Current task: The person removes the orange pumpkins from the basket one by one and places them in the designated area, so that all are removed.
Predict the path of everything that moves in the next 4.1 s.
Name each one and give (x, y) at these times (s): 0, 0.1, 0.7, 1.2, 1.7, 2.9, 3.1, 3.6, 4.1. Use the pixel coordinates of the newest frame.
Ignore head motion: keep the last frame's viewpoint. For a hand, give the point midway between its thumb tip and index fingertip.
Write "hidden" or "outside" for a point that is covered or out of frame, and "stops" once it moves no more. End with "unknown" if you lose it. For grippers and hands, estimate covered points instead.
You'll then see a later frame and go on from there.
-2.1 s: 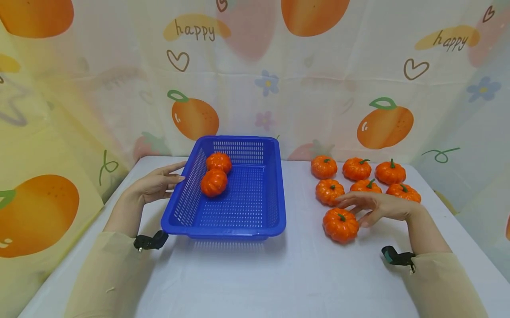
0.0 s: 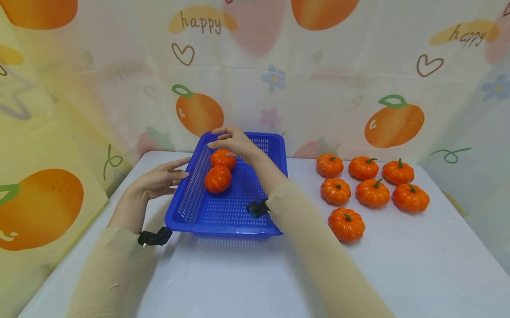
orange toy pumpkin: (218, 179) (218, 179) (218, 179) (217, 182) (223, 186) (214, 145) (217, 136) (230, 120) (268, 122)
right hand: (207, 140) (206, 144) (208, 166) (207, 176) (215, 181) (207, 144) (209, 135) (224, 111) (268, 112)

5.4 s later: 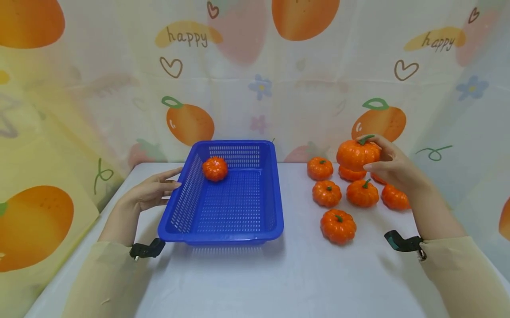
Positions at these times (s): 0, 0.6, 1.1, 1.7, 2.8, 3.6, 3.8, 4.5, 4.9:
orange toy pumpkin: (359, 155) (375, 192) (377, 209) (376, 224) stops
right hand: (355, 154) (373, 191) (373, 210) (375, 226) (377, 224) (378, 219) (379, 217) (367, 189) (330, 160)

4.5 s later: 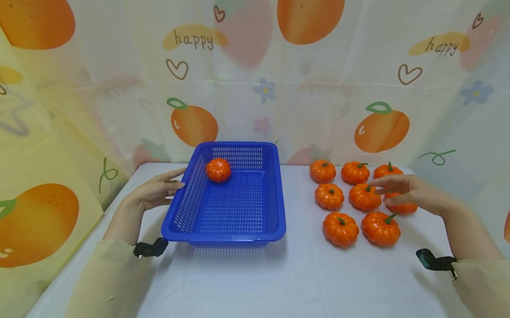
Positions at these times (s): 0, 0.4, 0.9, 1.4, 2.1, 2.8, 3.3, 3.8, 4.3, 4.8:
right hand: (370, 192) (333, 163) (282, 139) (244, 127) (213, 141) (212, 156) (213, 162) (216, 165) (215, 177) (214, 167)

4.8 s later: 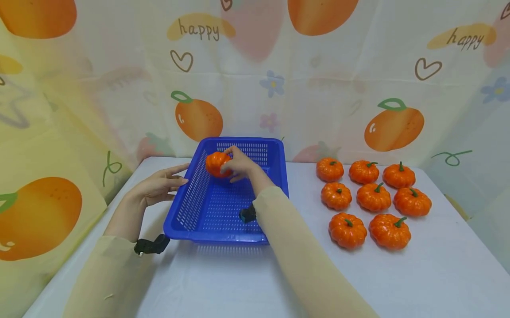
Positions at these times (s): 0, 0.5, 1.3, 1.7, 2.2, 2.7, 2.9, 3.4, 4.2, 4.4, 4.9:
orange toy pumpkin: (219, 164) (212, 141) (216, 117) (229, 108) (278, 105) (349, 112) (365, 115) (406, 135) (437, 181) (444, 191) (439, 224)
right hand: (218, 163) (212, 143) (217, 112) (227, 102) (273, 104) (344, 108) (360, 111) (403, 128) unknown

